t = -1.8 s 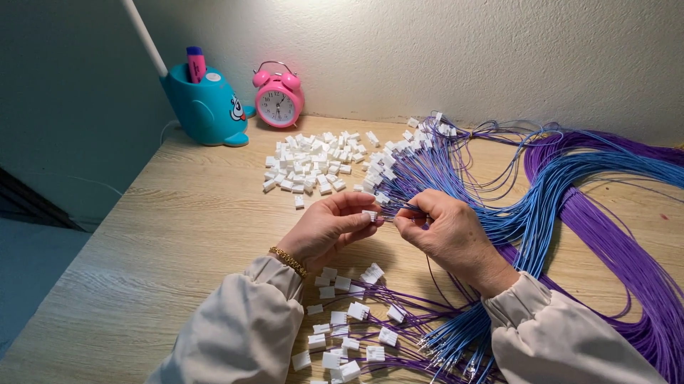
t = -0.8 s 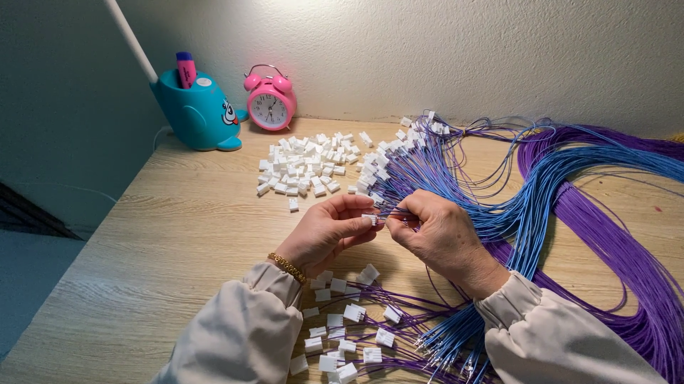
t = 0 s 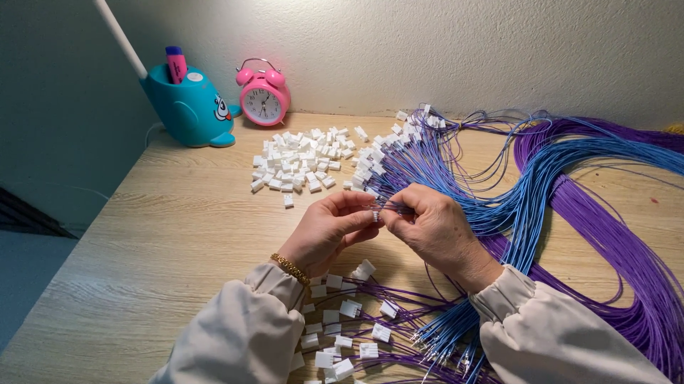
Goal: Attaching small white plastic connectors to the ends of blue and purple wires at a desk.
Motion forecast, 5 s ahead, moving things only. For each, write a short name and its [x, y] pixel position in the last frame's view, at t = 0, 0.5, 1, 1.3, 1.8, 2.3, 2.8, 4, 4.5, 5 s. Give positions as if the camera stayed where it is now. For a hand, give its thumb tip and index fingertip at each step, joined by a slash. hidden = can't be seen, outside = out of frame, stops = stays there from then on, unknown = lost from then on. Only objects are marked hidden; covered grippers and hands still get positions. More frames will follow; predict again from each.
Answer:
white plastic connector with purple wire: [375, 215] [357, 207] [358, 205] [358, 205] hidden hidden hidden hidden hidden hidden
white plastic connector with purple wire: hidden hidden [321, 274] [319, 276] hidden hidden hidden [370, 212] [373, 213] [376, 213]
small bunch of blue wires: [398, 207] [379, 217] [373, 224] [372, 228] [379, 216] [383, 209] [391, 199] stops
left hand: [372, 213]/[372, 199] [362, 217]/[357, 190] [331, 300]/[332, 280] [336, 304]/[331, 280] [342, 238]/[346, 226] [370, 213]/[370, 206] [381, 203]/[381, 196] [361, 209]/[374, 198] [369, 211]/[377, 201] [370, 211]/[375, 204]
right hand: [386, 214]/[389, 213] [384, 224]/[375, 221] [380, 225]/[375, 233] [377, 228]/[374, 234] [383, 220]/[381, 226] [380, 211]/[381, 213] [378, 200]/[379, 202] [387, 209]/[393, 210] [390, 215]/[392, 216] [387, 214]/[388, 215]

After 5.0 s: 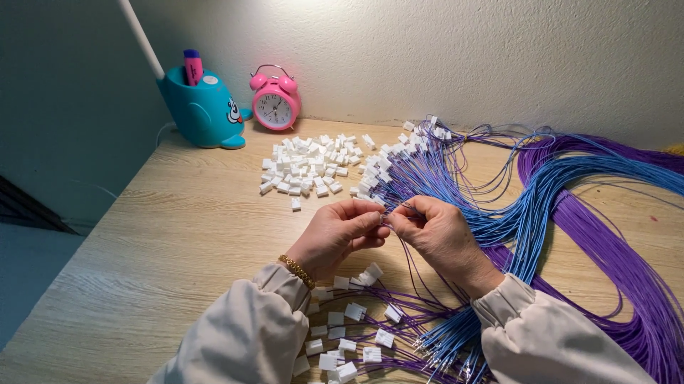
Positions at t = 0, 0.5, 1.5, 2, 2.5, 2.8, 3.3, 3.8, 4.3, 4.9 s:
white plastic connector with purple wire: [383, 219] [365, 208] [352, 229] [352, 229] [352, 229] hidden hidden hidden hidden hidden
white plastic connector with purple wire: hidden hidden [342, 283] [342, 283] [356, 285] [362, 263] [371, 230] stops
small bunch of blue wires: [402, 207] [402, 199] [387, 222] [386, 224] [386, 222] [390, 222] [393, 216] [400, 213] [401, 213] [397, 222]
left hand: [377, 216]/[381, 209] [371, 217]/[369, 201] [322, 292]/[323, 283] [334, 283]/[328, 279] [345, 294]/[346, 281] [365, 240]/[367, 232] [370, 224]/[375, 219] [365, 220]/[372, 217] [365, 225]/[369, 210] [368, 223]/[371, 209]
right hand: [393, 220]/[394, 221] [401, 206]/[392, 207] [392, 225]/[390, 228] [390, 227]/[389, 229] [392, 228]/[391, 226] [393, 229]/[391, 227] [395, 222]/[394, 223] [396, 226]/[401, 232] [397, 229]/[399, 231] [392, 231]/[395, 228]

